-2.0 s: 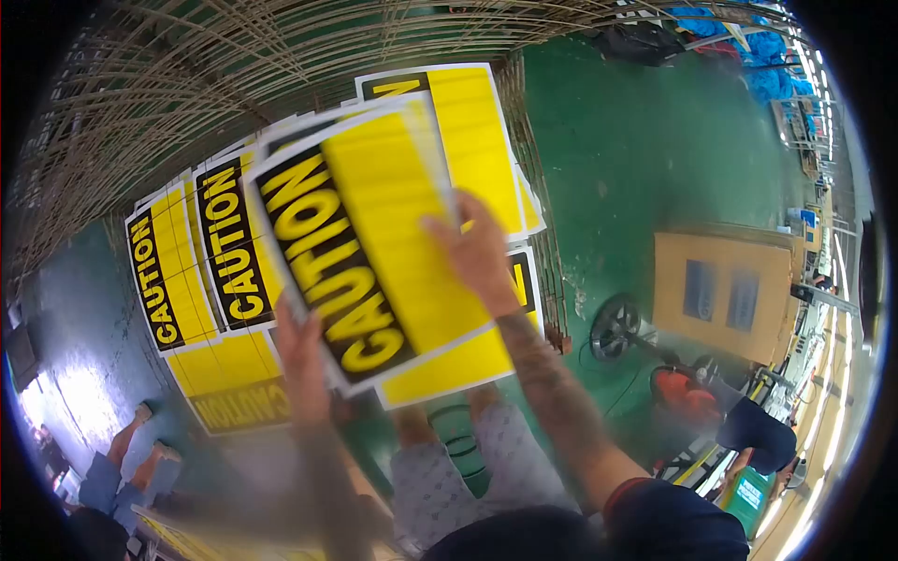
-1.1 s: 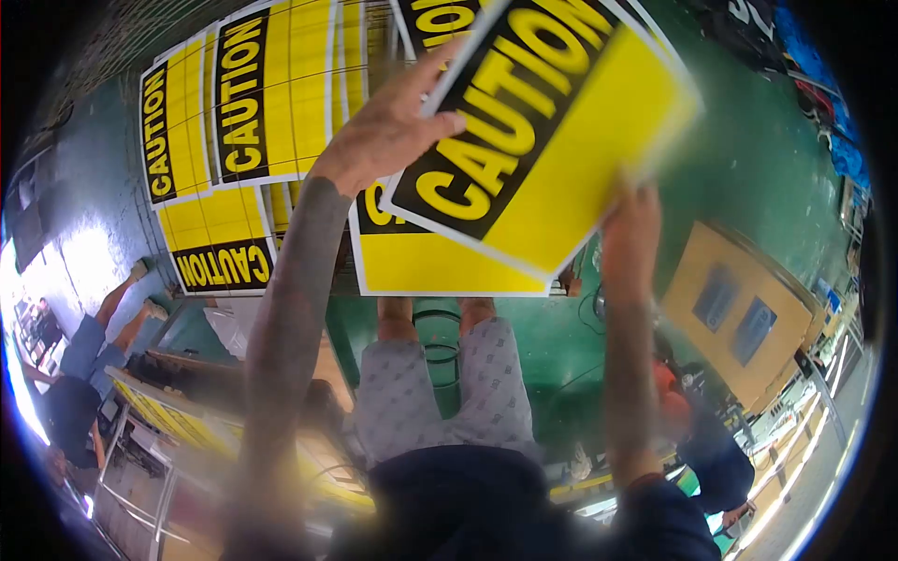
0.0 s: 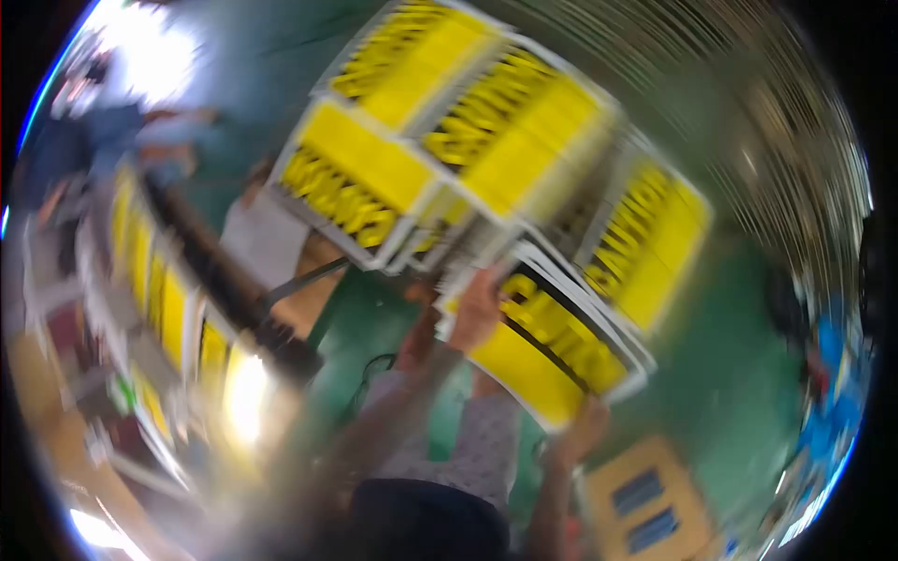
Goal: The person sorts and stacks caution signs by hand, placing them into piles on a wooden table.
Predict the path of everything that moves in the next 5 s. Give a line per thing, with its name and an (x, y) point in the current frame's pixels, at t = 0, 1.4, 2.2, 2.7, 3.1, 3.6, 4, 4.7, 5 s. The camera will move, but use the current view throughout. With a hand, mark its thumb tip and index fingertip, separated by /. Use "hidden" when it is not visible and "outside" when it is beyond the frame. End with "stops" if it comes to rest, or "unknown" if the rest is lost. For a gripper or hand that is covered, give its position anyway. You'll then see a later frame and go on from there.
stack of yellow caution signs: (540, 341) (236, 368) (215, 378) (224, 388) (224, 388) (226, 392) (225, 387) (225, 377) (221, 370)
left hand: (499, 296)/(495, 261) (211, 412)/(205, 409) (184, 422)/(179, 416) (185, 391)/(176, 384) (220, 395)/(212, 387) (213, 425)/(212, 412) (224, 417)/(212, 411) (223, 414)/(216, 408) (234, 422)/(228, 411)
right hand: (591, 406)/(592, 410) (212, 364)/(206, 344) (190, 365)/(189, 342) (138, 322)/(141, 312) (167, 293)/(162, 286) (214, 365)/(215, 341) (219, 361)/(203, 334) (210, 350)/(225, 313) (266, 338)/(277, 308)

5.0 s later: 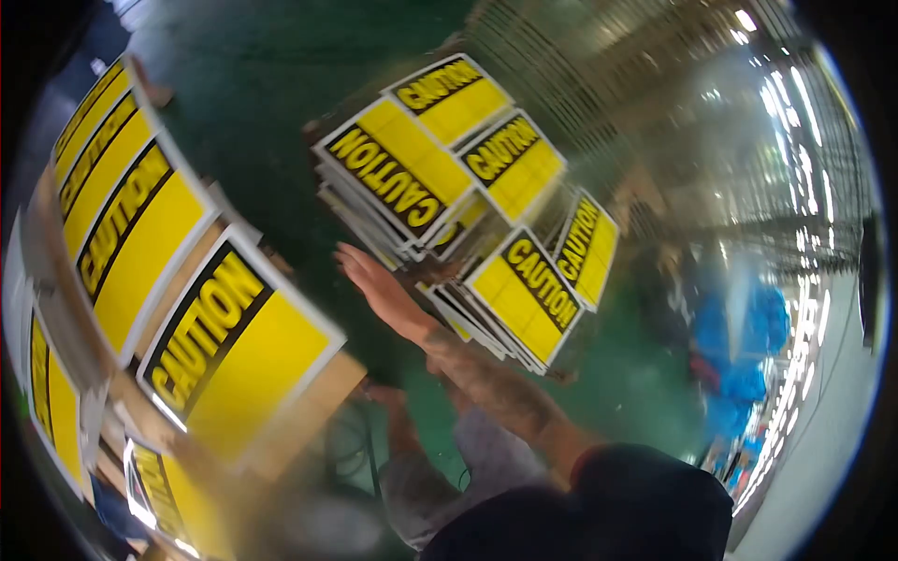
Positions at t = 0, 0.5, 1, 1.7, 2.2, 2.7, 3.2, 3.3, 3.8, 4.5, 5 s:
bunch of yellow caution signs: (523, 297) (523, 297) (529, 308) (561, 310) (571, 257) (523, 190) (522, 173) (491, 177) (443, 199) (396, 179) (423, 109)
left hand: (195, 451)/(181, 436) (484, 303)/(482, 297) (524, 266)/(514, 257) (532, 334)/(524, 328) (561, 296)/(550, 300) (503, 199)/(486, 199) (495, 165)/(466, 152) (451, 162)/(429, 155) (377, 189)/(367, 191) (431, 229)/(436, 227) (408, 145)/(383, 144)
right hand: (356, 274)/(355, 252) (565, 276)/(570, 264) (654, 258)/(662, 250) (597, 244)/(602, 243) (575, 210)/(580, 194) (548, 145)/(559, 143) (537, 128)/(543, 126) (518, 135)/(525, 139) (486, 154)/(496, 157) (364, 136)/(350, 117) (444, 67)/(446, 56)

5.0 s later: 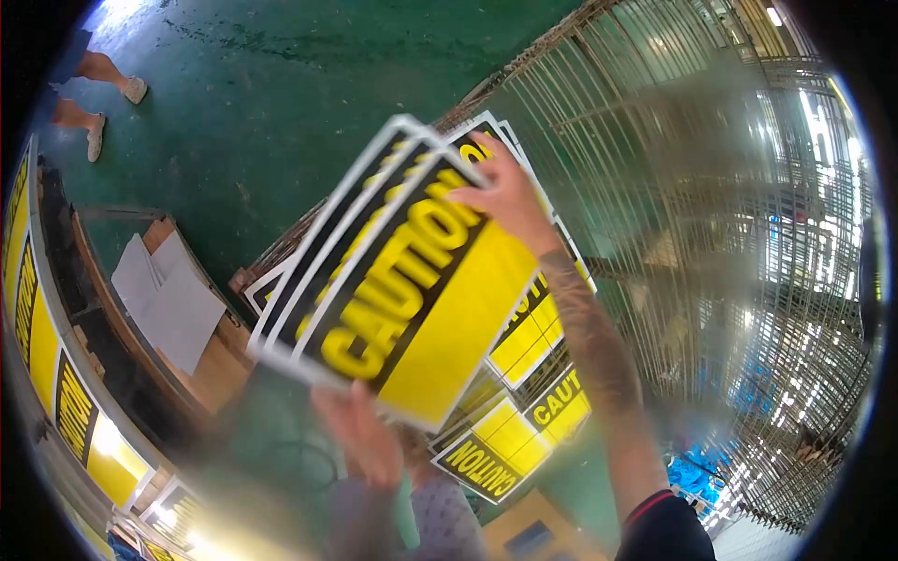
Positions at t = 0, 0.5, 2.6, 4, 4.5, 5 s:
bunch of yellow caution signs: (400, 280) (465, 253) (217, 533) stops
bunch of yellow caution signs: hidden hidden (292, 446) (421, 390) (450, 221) (499, 297)
left hand: (361, 389)/(328, 367) (403, 299)/(370, 283) (182, 553)/(169, 545) (327, 482)/(311, 465) (409, 236)/(365, 217) (453, 372)/(429, 341)
right hand: (449, 198)/(460, 160) (528, 197)/(553, 171) (307, 513)/(319, 501) (523, 361)/(542, 292) (511, 177)/(537, 172) (546, 255)/(568, 231)

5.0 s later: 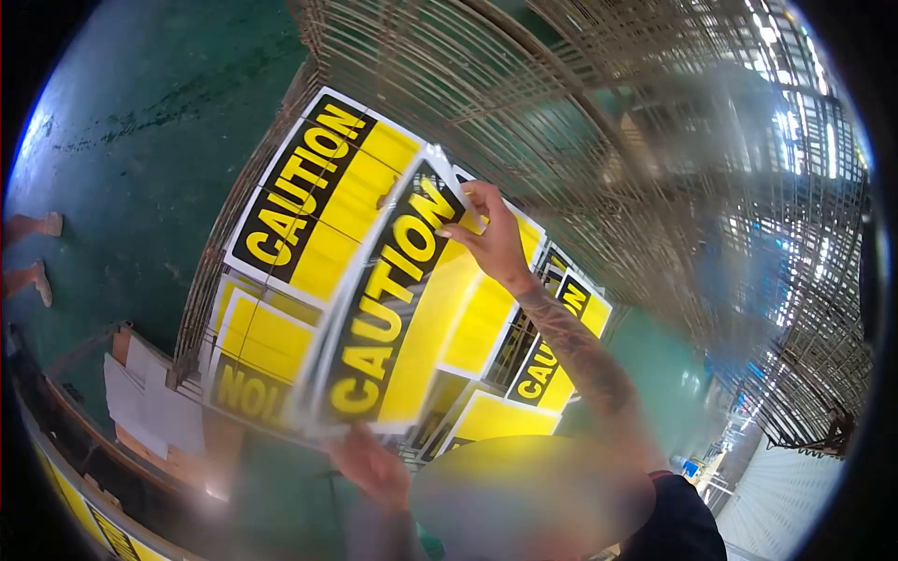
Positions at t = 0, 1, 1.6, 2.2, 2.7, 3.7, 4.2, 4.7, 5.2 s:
bunch of yellow caution signs: (400, 302) (516, 355) (577, 364) (590, 456) (505, 476) (508, 455) outside outside outside
left hand: (356, 421)/(319, 395) (498, 460)/(471, 443) (557, 419)/(532, 410) (555, 485)/(539, 473) (552, 485)/(553, 479) (543, 461)/(541, 454) outside outside outside
right hand: (435, 231)/(459, 187) (546, 306)/(564, 263) (616, 338)/(635, 312) (632, 433)/(647, 399) (488, 476)/(468, 460) (485, 461)/(472, 446) (487, 560)/(490, 546) outside outside

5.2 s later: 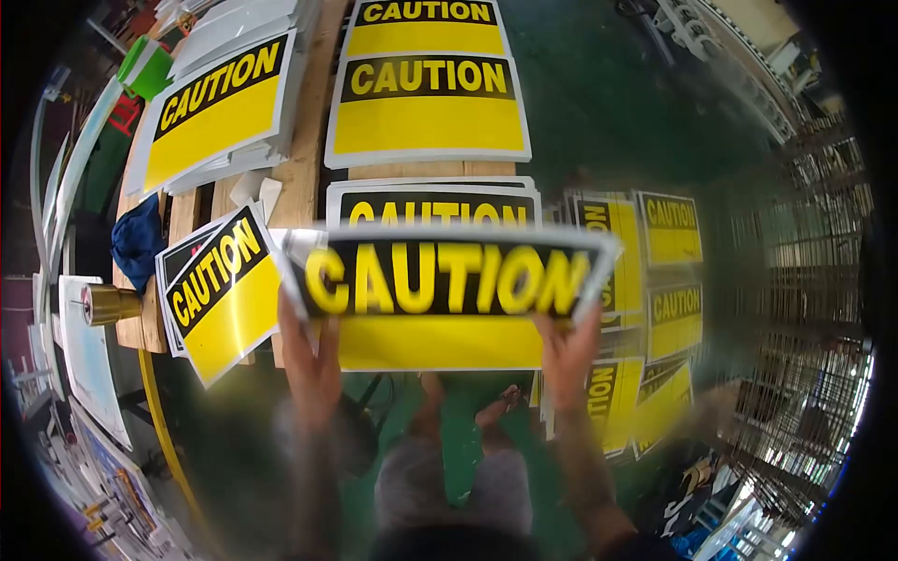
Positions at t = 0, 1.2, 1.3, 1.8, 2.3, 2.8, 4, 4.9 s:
stack of yellow caution signs: hidden (447, 295) (445, 293) (444, 321) (433, 262) (439, 266) (451, 255) (451, 255)
bunch of yellow caution signs: hidden hidden hidden hidden hidden (637, 387) (646, 406) (687, 419)
left hand: (334, 320)/(293, 286) (312, 314)/(268, 263) (300, 313)/(254, 265) (322, 327)/(274, 281) (340, 259)/(326, 273) (330, 286)/(326, 269) (621, 385)/(621, 374) (663, 410)/(664, 401)
right hand: (531, 314)/(571, 290) (550, 324)/(596, 273) (558, 340)/(609, 267) (550, 331)/(590, 270) (523, 263)/(541, 274) (514, 266)/(532, 276) (756, 421)/(773, 419) (691, 402)/(703, 391)

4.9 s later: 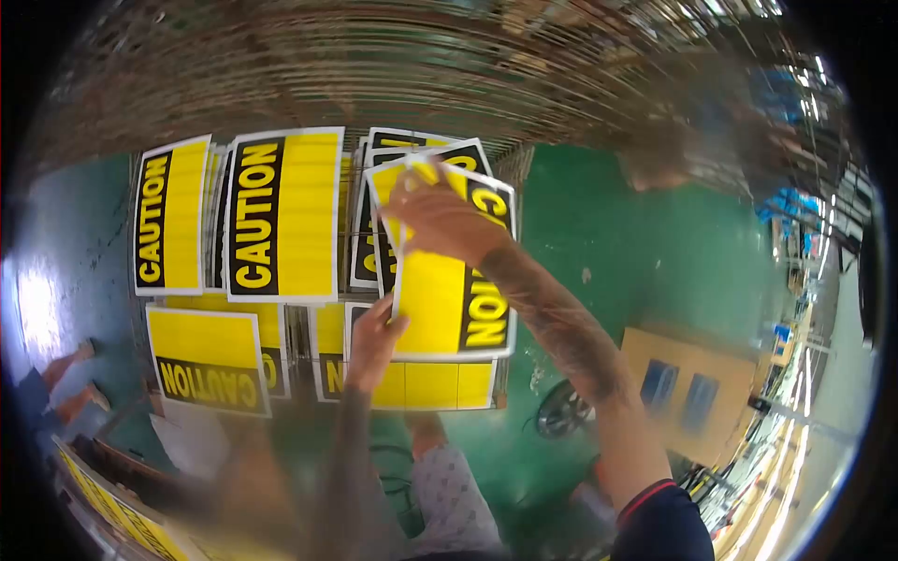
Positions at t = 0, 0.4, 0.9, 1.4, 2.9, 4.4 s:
bunch of yellow caution signs: (449, 262) (441, 224) (350, 307) (259, 260) (242, 254) (169, 410)
left hand: (408, 321)/(402, 292) (414, 285)/(386, 266) (420, 377)/(403, 361) (167, 330)/(166, 324) (127, 256)/(117, 247) (232, 464)/(222, 443)
right hand: (413, 244)/(392, 214) (479, 220)/(507, 192) (347, 272)/(332, 238) (248, 237)/(210, 256) (229, 243)/(215, 237) (176, 423)/(173, 424)

